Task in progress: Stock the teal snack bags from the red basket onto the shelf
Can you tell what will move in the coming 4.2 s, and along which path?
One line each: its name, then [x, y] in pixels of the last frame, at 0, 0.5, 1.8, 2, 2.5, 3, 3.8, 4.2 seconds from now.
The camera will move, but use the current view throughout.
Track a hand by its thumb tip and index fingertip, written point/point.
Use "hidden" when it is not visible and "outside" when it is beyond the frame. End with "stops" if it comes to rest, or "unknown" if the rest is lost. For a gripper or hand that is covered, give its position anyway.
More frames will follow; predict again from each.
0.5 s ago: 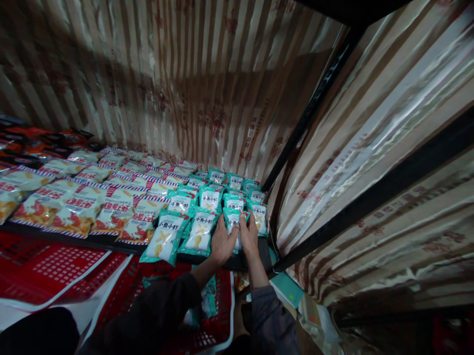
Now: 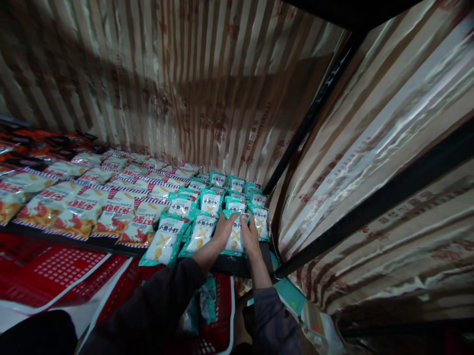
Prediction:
left hand: [235, 214]/[230, 210] [235, 215]/[232, 213] [235, 215]/[230, 213] [235, 215]/[230, 212] [234, 213]/[226, 208] [236, 212]/[223, 208] [238, 249]/[232, 229] [235, 253]/[232, 233]

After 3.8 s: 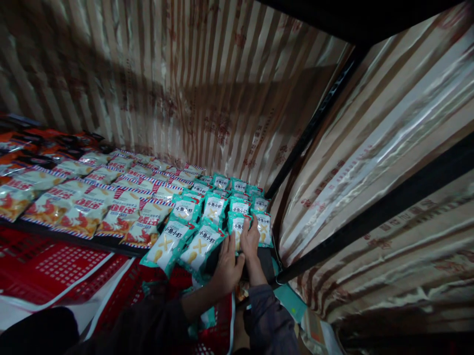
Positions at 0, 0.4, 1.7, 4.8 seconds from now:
teal snack bag: [239, 232] [237, 231] [235, 244] [235, 244]
teal snack bag: [201, 247] [201, 247] [194, 253] [213, 228]
left hand: [240, 252]/[233, 232] [236, 256]/[234, 236] [184, 273]/[190, 251] [229, 238]/[229, 224]
right hand: [248, 219]/[251, 214] [249, 221]/[253, 213] [209, 261]/[219, 242] unknown

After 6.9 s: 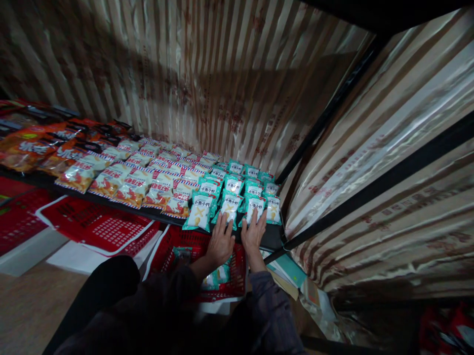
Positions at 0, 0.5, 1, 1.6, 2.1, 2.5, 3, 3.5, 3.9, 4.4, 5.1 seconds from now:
teal snack bag: [199, 212] [199, 212] [199, 212] [201, 212] [204, 207] [205, 204] [212, 198] [210, 195] [212, 196] stops
left hand: [231, 235]/[233, 221] [230, 236]/[232, 220] [230, 237]/[232, 221] [209, 234]/[211, 218] [212, 225]/[205, 207] [206, 218]/[206, 202] [213, 211]/[213, 196] [213, 204]/[207, 190] [213, 203]/[202, 189] [213, 203]/[200, 187] [214, 205]/[204, 190]
right hand: [245, 219]/[255, 209] [244, 220]/[256, 210] [244, 222]/[256, 211] [235, 228]/[241, 212] [221, 220]/[223, 208] [223, 220]/[224, 210] [223, 220]/[225, 210] [223, 220]/[225, 209] [223, 219]/[228, 207] [223, 218]/[229, 206] [224, 215]/[229, 203]

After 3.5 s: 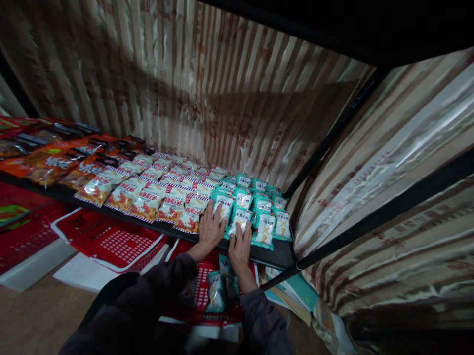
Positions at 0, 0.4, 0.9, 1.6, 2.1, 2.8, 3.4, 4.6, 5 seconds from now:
teal snack bag: [221, 209] [223, 210] [221, 212] [222, 213] [220, 216] [222, 216] [218, 224] stops
left hand: [224, 218]/[219, 204] [224, 217]/[214, 202] [224, 217]/[212, 201] [226, 219]/[216, 203] [225, 222]/[219, 206] [222, 219]/[219, 206] [214, 193]/[216, 192] [220, 188]/[222, 187] [218, 186]/[221, 186]
right hand: [234, 235]/[236, 223] [234, 234]/[238, 221] [234, 233]/[239, 220] [235, 230]/[240, 217] [233, 231]/[240, 217] [236, 234]/[242, 220] [242, 199]/[239, 194] unknown

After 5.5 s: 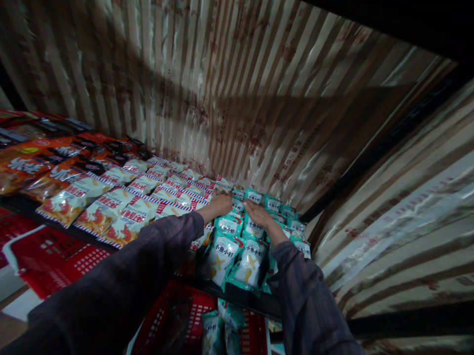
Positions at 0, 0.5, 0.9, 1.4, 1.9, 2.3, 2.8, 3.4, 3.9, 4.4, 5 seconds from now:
left hand: [227, 203]/[232, 196] [231, 202]/[231, 198] [242, 211]/[241, 212] [250, 224]/[250, 225] [246, 240]/[249, 225] [231, 284]/[237, 259] [227, 278]/[233, 255] [215, 284]/[220, 260] [175, 272]/[184, 251] [180, 261]/[190, 244] [188, 253]/[193, 232]
right hand: [243, 202]/[242, 200] [247, 201]/[245, 200] [260, 209]/[256, 210] [257, 209]/[256, 214] [265, 220]/[264, 210] [240, 266]/[247, 249] [244, 266]/[249, 247] [238, 293]/[248, 270] [179, 268]/[192, 245] [186, 259]/[196, 239] [194, 258]/[200, 236]

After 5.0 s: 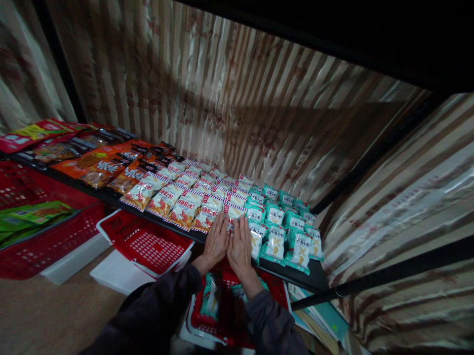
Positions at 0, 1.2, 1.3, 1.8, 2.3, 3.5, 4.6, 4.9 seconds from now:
left hand: [226, 232]/[229, 216] [229, 207]/[230, 199] [229, 207]/[230, 198] [229, 205]/[230, 198] [226, 204]/[229, 201] [231, 192]/[233, 194] [210, 226]/[213, 212] [210, 226]/[210, 212]
right hand: [232, 234]/[236, 219] [226, 222]/[232, 208] [226, 222]/[232, 208] [227, 222]/[232, 209] [227, 222]/[232, 210] [226, 219]/[232, 209] [227, 222]/[233, 209] [225, 224]/[232, 211]

